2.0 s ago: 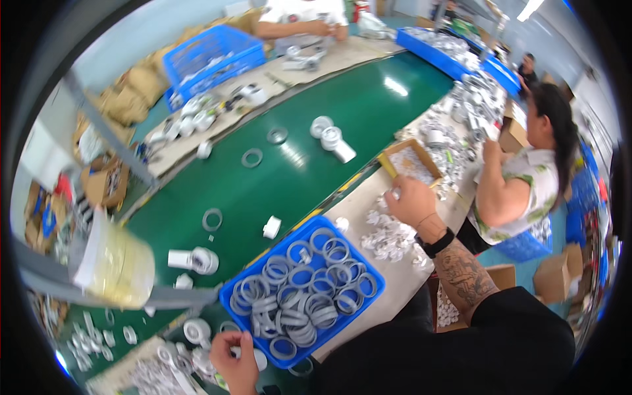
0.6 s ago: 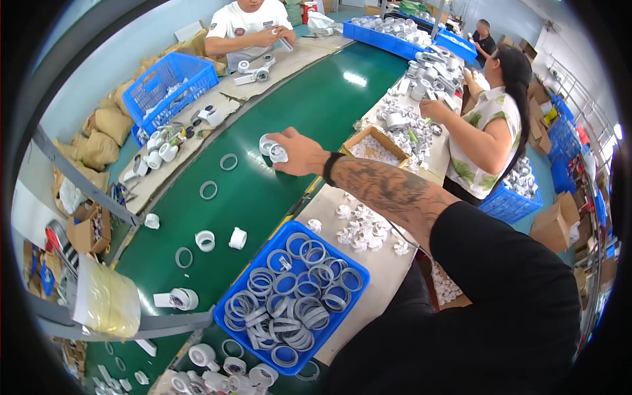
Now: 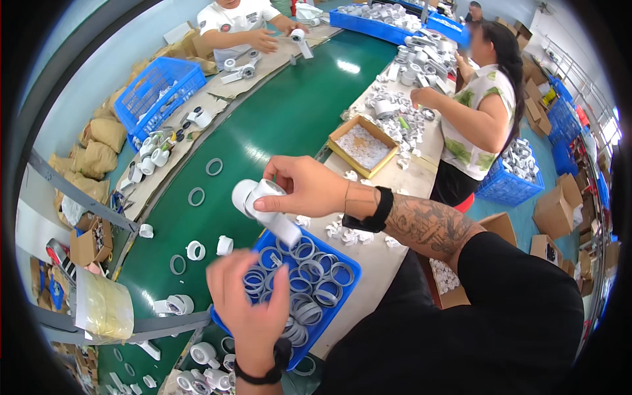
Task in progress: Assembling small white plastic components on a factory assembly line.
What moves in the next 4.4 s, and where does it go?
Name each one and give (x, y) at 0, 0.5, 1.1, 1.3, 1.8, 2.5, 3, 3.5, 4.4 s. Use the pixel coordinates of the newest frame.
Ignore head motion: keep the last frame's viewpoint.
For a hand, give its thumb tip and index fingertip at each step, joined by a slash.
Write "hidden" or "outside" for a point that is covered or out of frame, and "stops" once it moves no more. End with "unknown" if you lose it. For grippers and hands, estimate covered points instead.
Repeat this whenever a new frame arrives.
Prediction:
white handheld fan body: (265, 205) (264, 231) (256, 210) (278, 240) (253, 252) (285, 327) (308, 344) (182, 235) (170, 275)
white round plastic cap: (269, 192) (266, 229) hidden hidden hidden (203, 255) stops
left hand: (283, 273)/(257, 259) (297, 235)/(264, 204) (296, 227)/(268, 204) (313, 237)/(288, 202) (267, 249)/(256, 221) (304, 325)/(258, 281) (306, 353)/(289, 315) (189, 229)/(173, 234) outside
right hand: (262, 209)/(276, 189) (271, 241)/(278, 213) (275, 240)/(281, 215) (279, 238)/(284, 227) (244, 227)/(242, 214) (284, 330)/(264, 326) (372, 336)/(365, 331) (363, 223)/(358, 204) (362, 250)/(349, 218)

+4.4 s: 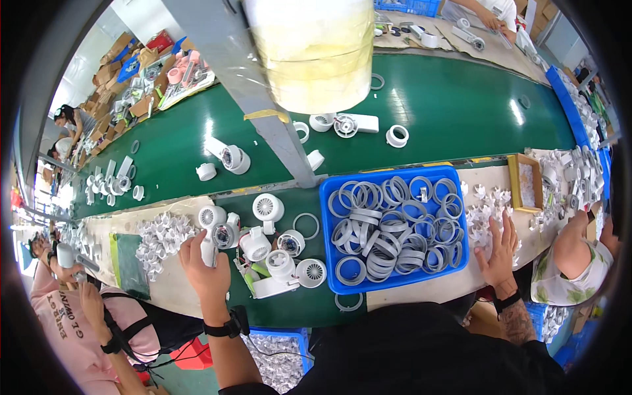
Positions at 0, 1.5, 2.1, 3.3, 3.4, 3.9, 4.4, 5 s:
white fan body with green battery: (254, 245) (242, 248) (473, 265) (454, 67) (452, 62) (443, 33) stops
white handheld fan body: (286, 272) (286, 272) hidden hidden hidden hidden (276, 250) (342, 254)
white round plastic cap: (279, 262) (279, 262) hidden hidden hidden hidden (260, 247) (317, 249)
left hand: (218, 255)/(204, 235) (257, 262)/(235, 234) (494, 277)/(528, 254) (311, 256)/(283, 240) (309, 255)/(281, 241) (309, 254)/(281, 246) (275, 253)/(247, 240) (353, 246)/(301, 217)
right hand: (481, 251)/(497, 221) (485, 254)/(495, 238) (482, 302)/(515, 238) (465, 49)/(457, 58) (461, 45)/(454, 55) (471, 49)/(467, 55) (527, 158)/(513, 153) (382, 304)/(399, 223)

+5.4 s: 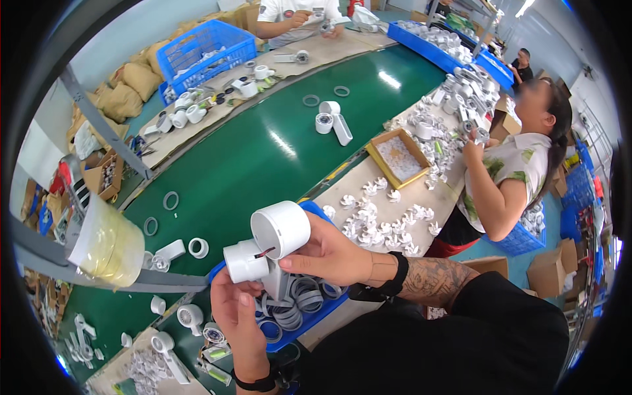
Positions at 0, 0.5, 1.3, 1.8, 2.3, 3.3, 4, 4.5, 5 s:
white handheld fan body: (267, 249) (269, 268) (284, 251) (306, 256) (308, 250) (297, 238) (308, 318) (300, 332) (335, 355)
white round plastic cap: (237, 263) (251, 256) (291, 248) (305, 234) (313, 225) hidden hidden (274, 244) (274, 244)
left hand: (247, 294)/(238, 266) (272, 277)/(240, 251) (306, 256)/(274, 228) (307, 258)/(286, 230) (304, 258)/(298, 228) (334, 281)/(321, 257) (333, 339)/(310, 321) (329, 349)/(296, 318) (358, 368)/(341, 334)
right hand: (285, 269)/(268, 221) (318, 235)/(299, 192) (287, 280)/(284, 232) (285, 242)/(308, 221) (294, 228)/(313, 222) (310, 295)/(313, 265) (334, 352)/(322, 327) (275, 283)/(263, 264) (370, 354)/(352, 345)

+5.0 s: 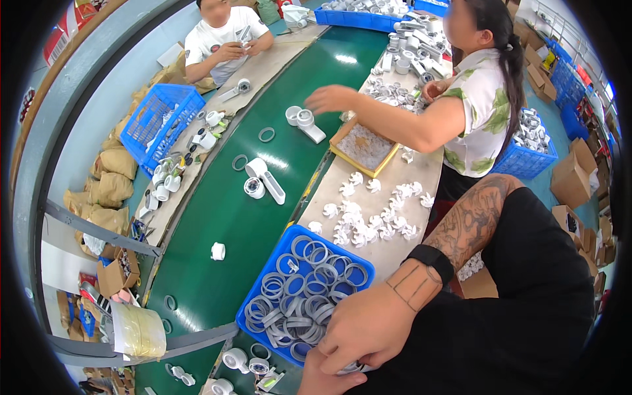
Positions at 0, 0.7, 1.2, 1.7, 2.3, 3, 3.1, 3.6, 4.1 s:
white handheld fan body: (346, 367) (351, 394) outside (221, 274) (210, 272) stops
white handheld fan body: (262, 181) (262, 181) (262, 181) (262, 181) (260, 187) (290, 216) (291, 227) (329, 262) (315, 247)
white round plastic cap: hidden hidden hidden hidden hidden (293, 228) (296, 236) (340, 251) (317, 244)
left hand: (365, 376)/(348, 347) (342, 387)/(339, 359) outside/(345, 371) (222, 256)/(220, 251) (249, 213)/(230, 199) (246, 242)/(271, 227) (245, 249)/(275, 234) (294, 284)/(281, 256) (270, 263)/(279, 244)
right hand: (368, 364)/(345, 361) (360, 373)/(343, 371) (345, 373)/(325, 371) (367, 218)/(363, 204) (385, 218)/(384, 206) (291, 256)/(272, 219) (295, 263)/(275, 225) (316, 288)/(301, 254) (286, 260)/(293, 239)

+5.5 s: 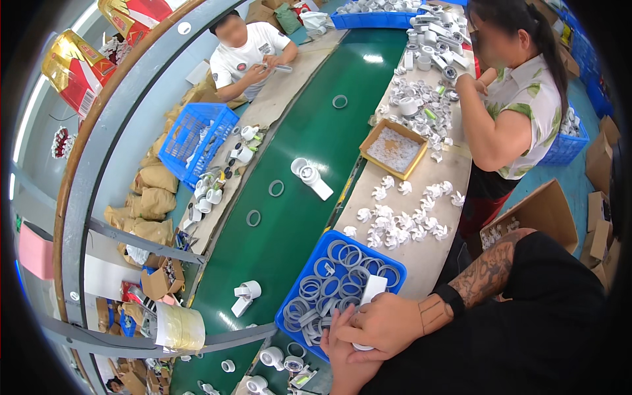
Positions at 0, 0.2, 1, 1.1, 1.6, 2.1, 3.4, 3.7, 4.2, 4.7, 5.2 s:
white handheld fan body: (368, 316) (370, 317) (384, 356) (373, 337) (336, 350) hidden (252, 275) stops
white handheld fan body: (310, 177) (310, 177) (310, 177) (310, 177) (310, 177) (310, 177) (294, 201) (300, 202) (318, 255) (344, 249) (366, 251)
white round plastic cap: (362, 345) (362, 348) (370, 349) (319, 291) (256, 230) stops
left hand: (390, 340)/(366, 317) (383, 337)/(359, 318) (397, 354)/(381, 340) (395, 354)/(376, 337) (375, 354)/(355, 333) (404, 364)/(391, 344) (302, 210)/(282, 207) (306, 223)/(288, 213) (338, 270)/(307, 251) (345, 268)/(321, 255) (352, 274)/(331, 264)
right hand: (355, 359)/(348, 334) (352, 364)/(350, 339) (360, 359)/(354, 341) (315, 305)/(320, 288) (343, 353)/(326, 347) (378, 299)/(369, 288) (407, 248)/(401, 242) (366, 237)/(361, 225) (322, 262)/(318, 241) (325, 281)/(322, 254) (320, 286)/(322, 267)

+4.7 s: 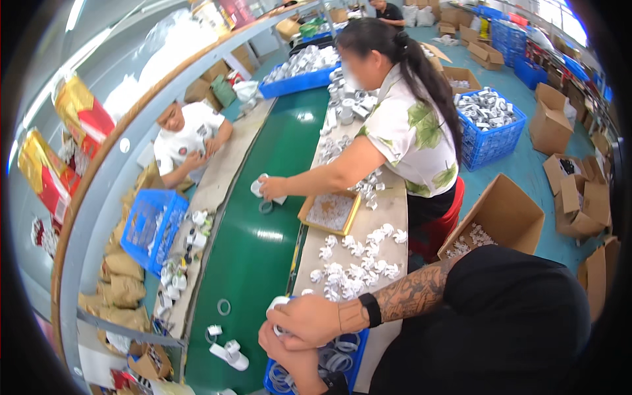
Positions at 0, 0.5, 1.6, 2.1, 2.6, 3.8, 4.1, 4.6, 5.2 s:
white handheld fan body: (280, 314) (294, 313) (248, 339) (267, 342) (331, 390) outside outside outside hidden
left hand: (304, 327)/(280, 321) (310, 331)/(290, 326) (271, 340)/(249, 337) (289, 349)/(267, 345) (358, 377)/(343, 366) (359, 389)/(338, 380) outside/(315, 392) (343, 384)/(318, 379) (361, 393)/(340, 381)
right hand: (286, 342)/(277, 320) (283, 346)/(281, 330) (271, 213)/(227, 257) (281, 205)/(216, 248) outside outside outside outside/(309, 392) outside

